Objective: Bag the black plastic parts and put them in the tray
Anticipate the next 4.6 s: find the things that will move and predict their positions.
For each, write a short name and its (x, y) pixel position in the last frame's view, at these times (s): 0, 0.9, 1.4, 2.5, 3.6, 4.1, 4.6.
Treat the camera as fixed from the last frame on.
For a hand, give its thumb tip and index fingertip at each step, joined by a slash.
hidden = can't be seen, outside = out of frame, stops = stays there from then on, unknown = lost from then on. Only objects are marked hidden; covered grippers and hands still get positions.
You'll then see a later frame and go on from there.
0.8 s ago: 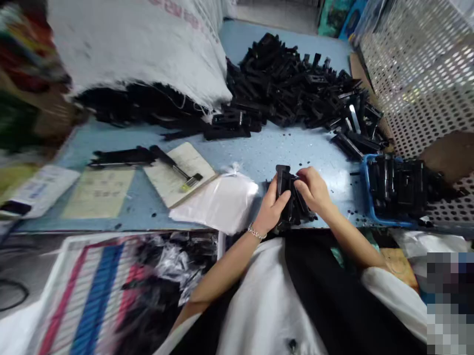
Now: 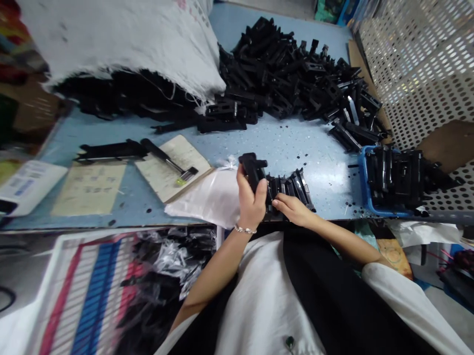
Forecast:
black plastic part: (256, 177) (292, 173) (281, 175) (267, 223) (244, 212) hidden hidden
clear plastic bag: hidden hidden hidden hidden (213, 199) (186, 255) hidden
left hand: (260, 178)/(242, 160) (284, 178)/(290, 164) (278, 178)/(280, 175) (271, 210)/(280, 211) (216, 203)/(223, 183) (197, 244)/(198, 231) unknown
right hand: (271, 200)/(276, 209) (294, 156)/(290, 159) (293, 162)/(288, 180) (284, 217)/(270, 205) (258, 207)/(254, 227) (250, 229)/(248, 213) (284, 204)/(294, 200)

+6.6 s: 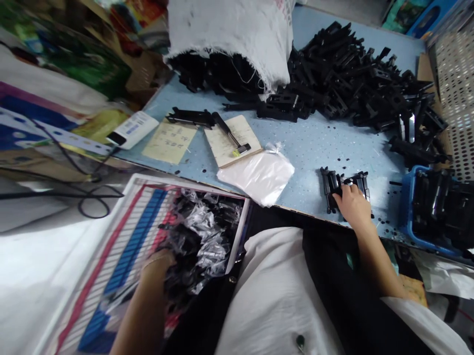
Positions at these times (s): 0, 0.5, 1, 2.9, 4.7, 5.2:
black plastic part: (330, 188) (320, 186) (296, 163) (166, 241) hidden hidden
black plastic part: (348, 186) (348, 186) (348, 186) (348, 196) (189, 235) hidden
black plastic part: (363, 188) (363, 188) (363, 188) (363, 188) (363, 188) (335, 187)
clear plastic bag: hidden (259, 174) (260, 177) (167, 241) hidden hidden
right hand: (335, 193)/(340, 189) (327, 196)/(326, 189) (297, 177)/(294, 178) (350, 207)/(355, 197) (320, 189)/(317, 179) (339, 194)/(331, 188)

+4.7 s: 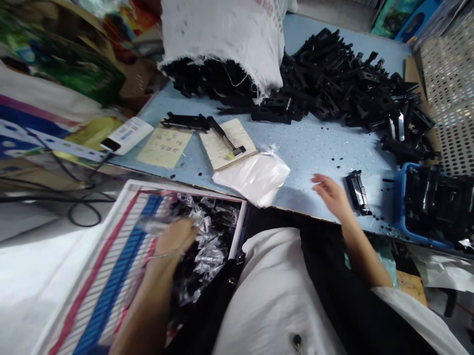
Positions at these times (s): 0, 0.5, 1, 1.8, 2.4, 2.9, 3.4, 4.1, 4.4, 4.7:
black plastic part: (358, 192) (329, 185) (322, 185) (284, 166) (278, 186) (178, 243) hidden hidden hidden hidden
black plastic part: hidden hidden hidden hidden hidden hidden hidden (318, 185) (314, 176) (321, 175)
black plastic part: hidden hidden hidden hidden hidden hidden (271, 112) (274, 131) stops
clear plastic bag: (253, 177) (253, 177) (256, 175) (255, 177) (266, 181) (177, 244) hidden hidden hidden hidden
right hand: (315, 187)/(312, 178) (334, 193)/(326, 187) (325, 195)/(326, 190) (289, 178)/(288, 179) (284, 193)/(283, 198) (283, 172)/(277, 164) (287, 106)/(284, 99) (322, 168)/(325, 166) (325, 169)/(324, 174) (323, 193)/(316, 198)

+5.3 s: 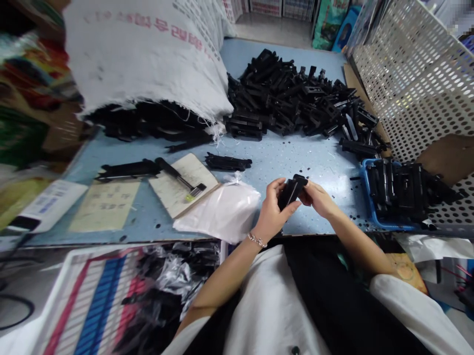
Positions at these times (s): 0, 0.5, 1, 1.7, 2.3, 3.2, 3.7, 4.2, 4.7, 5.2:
black plastic part: (291, 193) (294, 202) (294, 214) (292, 219) (289, 211) (276, 220) (273, 219) (272, 217) (290, 212) (292, 216)
black plastic part: (359, 149) (359, 149) (359, 149) (359, 149) (359, 149) (359, 149) (359, 149) (359, 149) (365, 152) (293, 184)
left hand: (298, 203)/(283, 178) (300, 213)/(291, 186) (298, 232)/(295, 198) (298, 234)/(300, 201) (296, 222)/(294, 197) (287, 207)/(282, 196) (284, 205)/(279, 196) (283, 201)/(278, 194) (284, 200)/(282, 190) (288, 185)/(297, 175)
right hand: (306, 179)/(301, 194) (314, 189)/(312, 210) (312, 206)/(320, 227) (311, 205)/(316, 235) (301, 210)/(307, 213) (288, 203)/(298, 206) (284, 201)/(296, 206) (286, 201)/(296, 203) (339, 147)/(340, 142) (305, 177)/(298, 158)

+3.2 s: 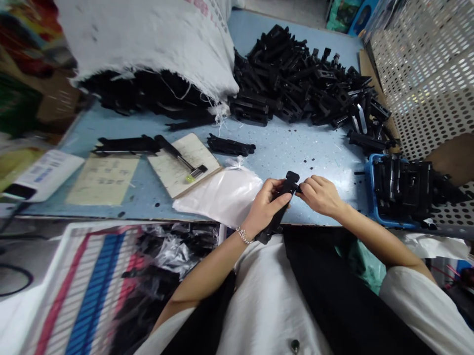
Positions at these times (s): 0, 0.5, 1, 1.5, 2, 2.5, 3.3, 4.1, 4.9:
black plastic part: (280, 205) (277, 204) (276, 203) (292, 201) (297, 202) stops
black plastic part: (231, 146) (231, 146) (231, 146) (231, 146) (231, 146) (231, 146) (227, 145) (266, 174) (280, 196)
black plastic part: (367, 142) (367, 142) (367, 142) (375, 146) (301, 170) (291, 182) (290, 203) (291, 194) (291, 194)
left hand: (291, 194)/(285, 184) (288, 192)/(283, 183) (287, 188)/(282, 181) (286, 189)/(285, 179) (293, 172)/(303, 164) (295, 181)/(287, 163) (282, 193)/(282, 180) (273, 172)/(272, 170) (279, 189)/(272, 173)
right hand: (291, 192)/(301, 196) (288, 189)/(299, 195) (289, 189)/(298, 192) (347, 139)/(348, 135) (311, 165)/(306, 145) (301, 169)/(300, 174) (242, 151)/(238, 141) (281, 164)/(279, 182) (325, 103)/(327, 89)

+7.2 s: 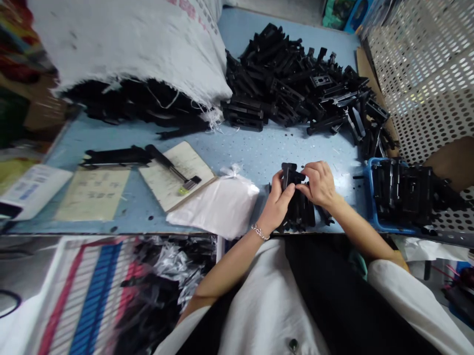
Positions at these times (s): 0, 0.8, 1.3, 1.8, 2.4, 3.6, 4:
black plastic part: hidden (275, 205) (289, 202) (292, 197) stops
black plastic part: (289, 187) (256, 192) (263, 195) (274, 193) (245, 184) (251, 205) (238, 210)
clear plastic bag: (219, 203) (219, 203) (219, 203) (210, 208) (211, 212) (212, 211) (215, 219)
left hand: (291, 183)/(287, 171) (256, 184)/(254, 176) (259, 183)/(259, 180) (257, 206)/(245, 197) (228, 207)/(230, 208) (216, 216)/(224, 198) (238, 243)/(252, 220)
right hand: (297, 185)/(300, 176) (285, 195)/(290, 198) (276, 204)/(278, 188) (275, 214)/(276, 200) (253, 196)/(251, 198) (264, 218)/(254, 223) (255, 215)/(256, 224)

